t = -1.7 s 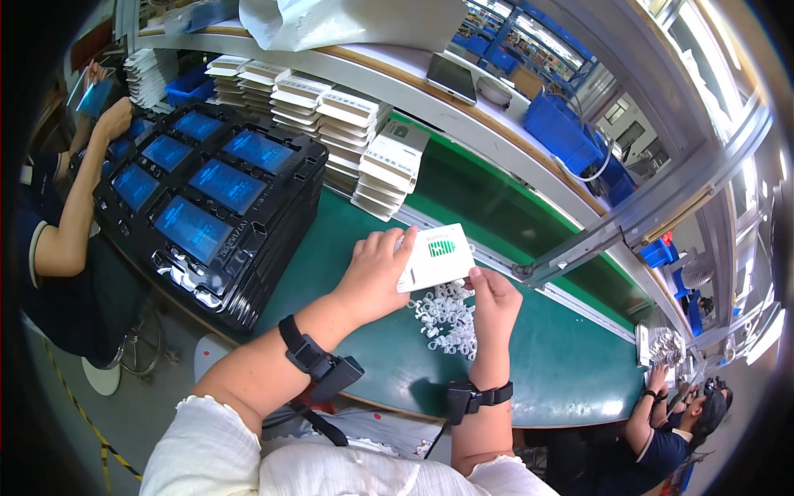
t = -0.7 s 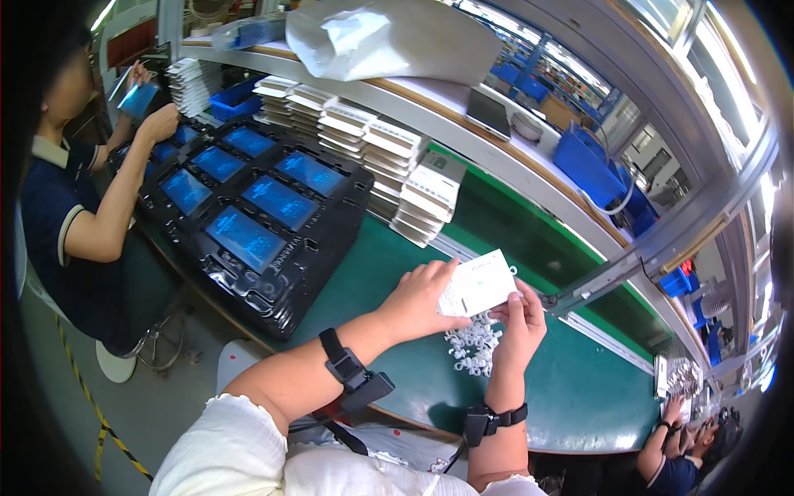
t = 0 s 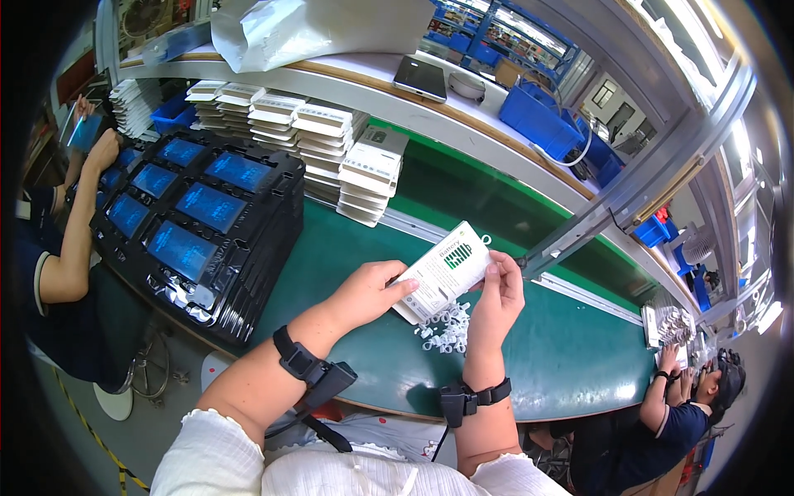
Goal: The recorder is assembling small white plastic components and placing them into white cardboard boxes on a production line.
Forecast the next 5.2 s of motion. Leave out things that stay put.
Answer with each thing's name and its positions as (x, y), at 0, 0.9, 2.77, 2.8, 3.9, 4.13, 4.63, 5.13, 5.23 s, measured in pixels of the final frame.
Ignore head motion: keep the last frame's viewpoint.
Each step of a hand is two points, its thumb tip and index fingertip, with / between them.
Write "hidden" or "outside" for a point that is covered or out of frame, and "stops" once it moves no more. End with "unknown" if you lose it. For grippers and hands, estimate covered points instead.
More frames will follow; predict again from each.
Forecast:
white cardboard box with green logo: (440, 273) (443, 263) (376, 151) stops
left hand: (416, 285)/(409, 285) (418, 270)/(412, 285) (348, 199)/(364, 192) (347, 198)/(364, 188) (401, 240)/(411, 213) (395, 234)/(401, 212) (398, 272)/(391, 276) (399, 285)/(392, 285) (398, 284)/(391, 285)
right hand: (495, 265)/(492, 254) (475, 266)/(503, 246) (456, 270)/(474, 249) (456, 270)/(474, 250) (445, 272)/(455, 257) (444, 273)/(452, 257) (426, 283)/(426, 278) (434, 276)/(433, 277) (445, 271)/(444, 273)

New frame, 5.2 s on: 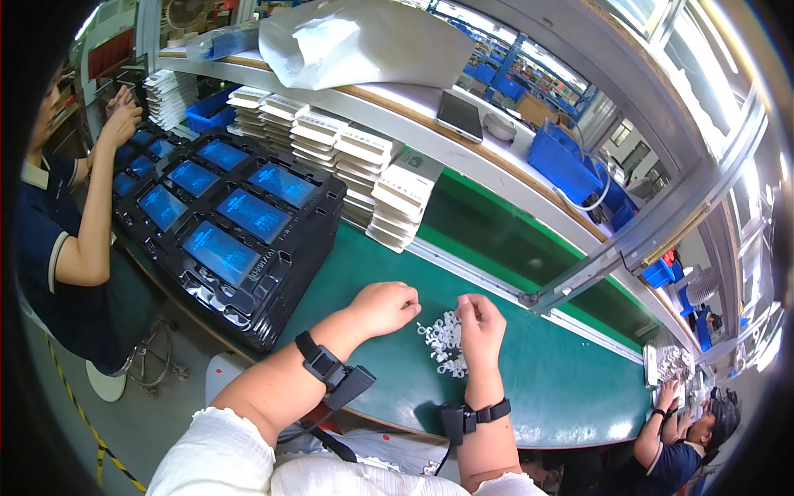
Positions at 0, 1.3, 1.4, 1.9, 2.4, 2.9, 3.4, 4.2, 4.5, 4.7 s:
left hand: (417, 308)/(410, 309) (398, 301)/(392, 302) (395, 298)/(388, 300) (391, 291)/(386, 293) (388, 286)/(387, 290) (416, 283)/(411, 289) (419, 291)/(417, 296) (417, 307)/(412, 308) stops
right hand: (463, 300)/(461, 302) (444, 297)/(462, 291) (441, 299)/(458, 290) (436, 299)/(449, 291) (438, 301)/(451, 295) (442, 305)/(456, 302) (449, 308)/(462, 307) stops

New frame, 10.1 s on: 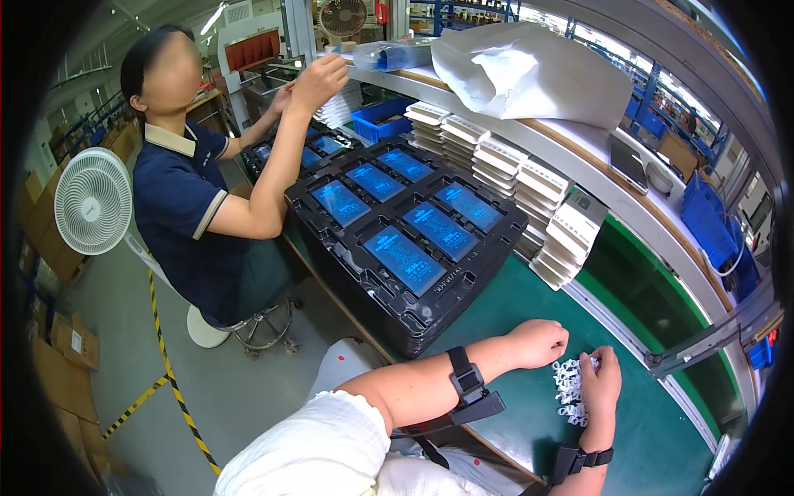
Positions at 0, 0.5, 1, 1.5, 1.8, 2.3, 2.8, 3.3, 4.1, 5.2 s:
left hand: (561, 351)/(557, 351) (563, 349)/(560, 350) (557, 350)/(556, 348) (541, 335)/(537, 335) (538, 324)/(534, 327) (542, 331)/(539, 331) (553, 346)/(550, 344) (549, 362)/(549, 355) (561, 374)/(561, 361) (568, 355)/(561, 349)
right hand: (586, 359)/(597, 359) (590, 358)/(601, 358) (581, 356)/(593, 357) (569, 348)/(584, 341) (568, 343)/(584, 335) (570, 343)/(584, 340) (597, 348)/(597, 353) (603, 352)/(603, 356) (595, 365)/(600, 360) (617, 346)/(616, 347)

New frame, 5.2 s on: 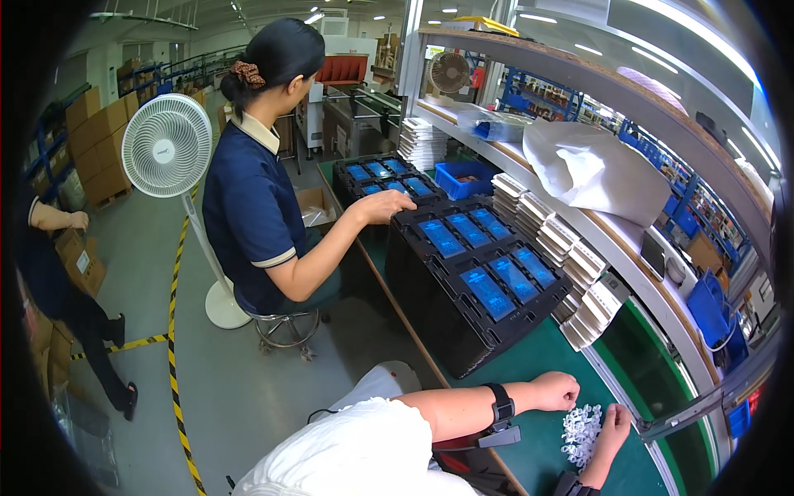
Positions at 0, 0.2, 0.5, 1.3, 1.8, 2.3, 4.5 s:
right hand: (613, 408)/(611, 410) (598, 411)/(599, 412) (599, 413)/(604, 409) (587, 416)/(595, 403) (581, 419)/(586, 409) (591, 414)/(596, 404) (585, 415)/(590, 409)

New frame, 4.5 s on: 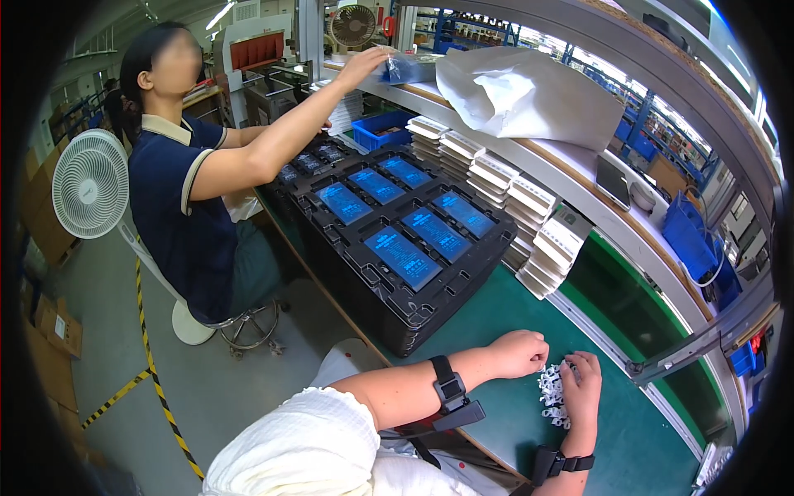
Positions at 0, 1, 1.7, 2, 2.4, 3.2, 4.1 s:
right hand: (566, 368)/(570, 361) (563, 371)/(569, 359) (562, 372)/(569, 360) (562, 372)/(569, 359) (568, 371)/(577, 352) (565, 371)/(572, 358) (595, 359)/(588, 362)

